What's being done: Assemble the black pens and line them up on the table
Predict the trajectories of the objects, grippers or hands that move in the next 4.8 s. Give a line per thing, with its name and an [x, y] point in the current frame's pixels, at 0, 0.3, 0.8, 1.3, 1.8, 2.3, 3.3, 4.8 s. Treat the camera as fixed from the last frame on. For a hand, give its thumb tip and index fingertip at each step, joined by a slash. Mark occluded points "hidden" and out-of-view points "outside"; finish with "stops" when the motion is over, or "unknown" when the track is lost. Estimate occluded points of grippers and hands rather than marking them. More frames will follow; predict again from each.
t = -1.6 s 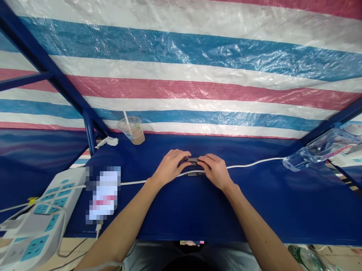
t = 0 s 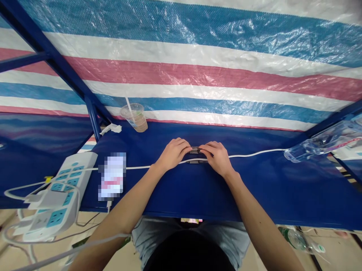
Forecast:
black pen: [195, 149] [197, 145] [196, 148] [195, 148] [196, 149] [196, 149] [197, 148] [204, 146]
right hand: [202, 149]/[198, 149] [209, 144]/[206, 146] [200, 150]/[199, 152] [199, 150]/[198, 151] [200, 151]/[199, 152] [199, 151]/[198, 153] [199, 151]/[199, 152] [221, 133]/[210, 143]

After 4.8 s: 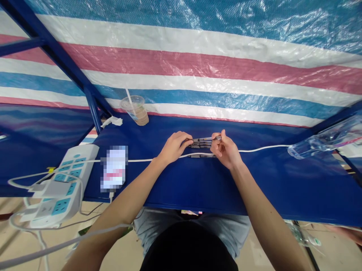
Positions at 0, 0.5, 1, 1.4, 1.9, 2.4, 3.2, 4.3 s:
black pen: [201, 157] [201, 157] [201, 157] [201, 157] [204, 158] [198, 141] stops
left hand: [193, 140]/[192, 142] [192, 134]/[192, 135] [197, 140]/[197, 136] [198, 161]/[195, 158] [200, 158]/[198, 157] [197, 144]/[194, 141] [194, 141]/[192, 145] [190, 139]/[190, 143]
right hand: [223, 127]/[211, 137] [222, 131]/[215, 134] [216, 133]/[210, 137] [219, 133]/[211, 137] [213, 136]/[207, 142] [201, 145]/[198, 146] [201, 144]/[199, 146] [203, 143]/[200, 142]

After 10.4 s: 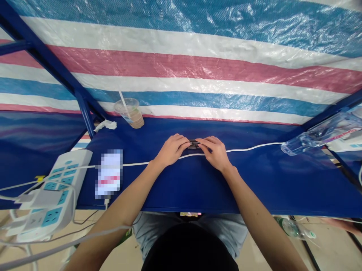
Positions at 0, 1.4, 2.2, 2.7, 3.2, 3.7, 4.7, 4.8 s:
left hand: [190, 143]/[190, 146] [191, 141]/[188, 146] [191, 142]/[190, 145] [190, 141]/[188, 145] [190, 140]/[190, 145] [192, 141]/[190, 145] [188, 138]/[187, 142] [186, 136]/[185, 140]
right hand: [200, 144]/[195, 142] [200, 144]/[198, 145] [201, 144]/[199, 145] [201, 144]/[200, 145] [200, 144]/[200, 145] [199, 145]/[199, 145] [200, 143]/[201, 142] [201, 141]/[203, 141]

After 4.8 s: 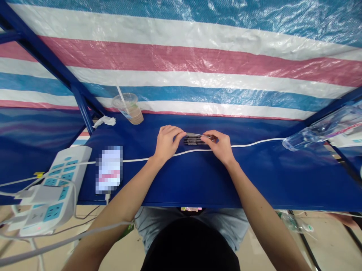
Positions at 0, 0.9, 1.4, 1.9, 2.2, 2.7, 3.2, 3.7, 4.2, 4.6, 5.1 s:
black pen: [197, 135] [201, 133] [198, 137] [197, 137] [199, 137] [200, 136] [208, 130] [222, 121] [218, 120] [224, 118] [212, 123]
left hand: [185, 132]/[185, 136] [187, 134]/[187, 135] [190, 140]/[189, 139] [190, 146]/[190, 142] [191, 146]/[192, 141] [192, 148]/[191, 144] [192, 147]/[192, 144] [192, 147]/[196, 137] stops
right hand: [201, 137]/[202, 137] [222, 121]/[211, 132] [202, 143]/[203, 143] [203, 146]/[203, 143] [208, 136]/[204, 135] [210, 136]/[205, 137] [217, 130]/[213, 132] [227, 124]/[226, 127] [220, 123]/[220, 126] [223, 124]/[224, 125] [219, 122]/[220, 127]

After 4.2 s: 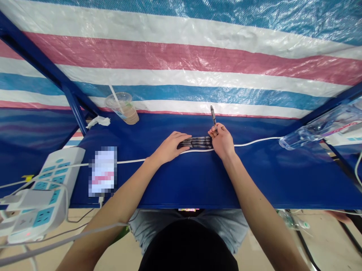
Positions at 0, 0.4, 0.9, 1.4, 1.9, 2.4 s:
black pen: [214, 120] [221, 117] [209, 123] [211, 123] [196, 138] [195, 139]
left hand: [189, 147]/[192, 137] [190, 147]/[192, 136] [191, 147]/[193, 135] [191, 146]/[193, 136] [186, 137]/[188, 132] [189, 141]/[187, 140]
right hand: [217, 122]/[217, 125] [220, 124]/[221, 125] [215, 122]/[216, 127] [217, 123]/[218, 127] [206, 132]/[206, 135] [206, 132]/[206, 135]

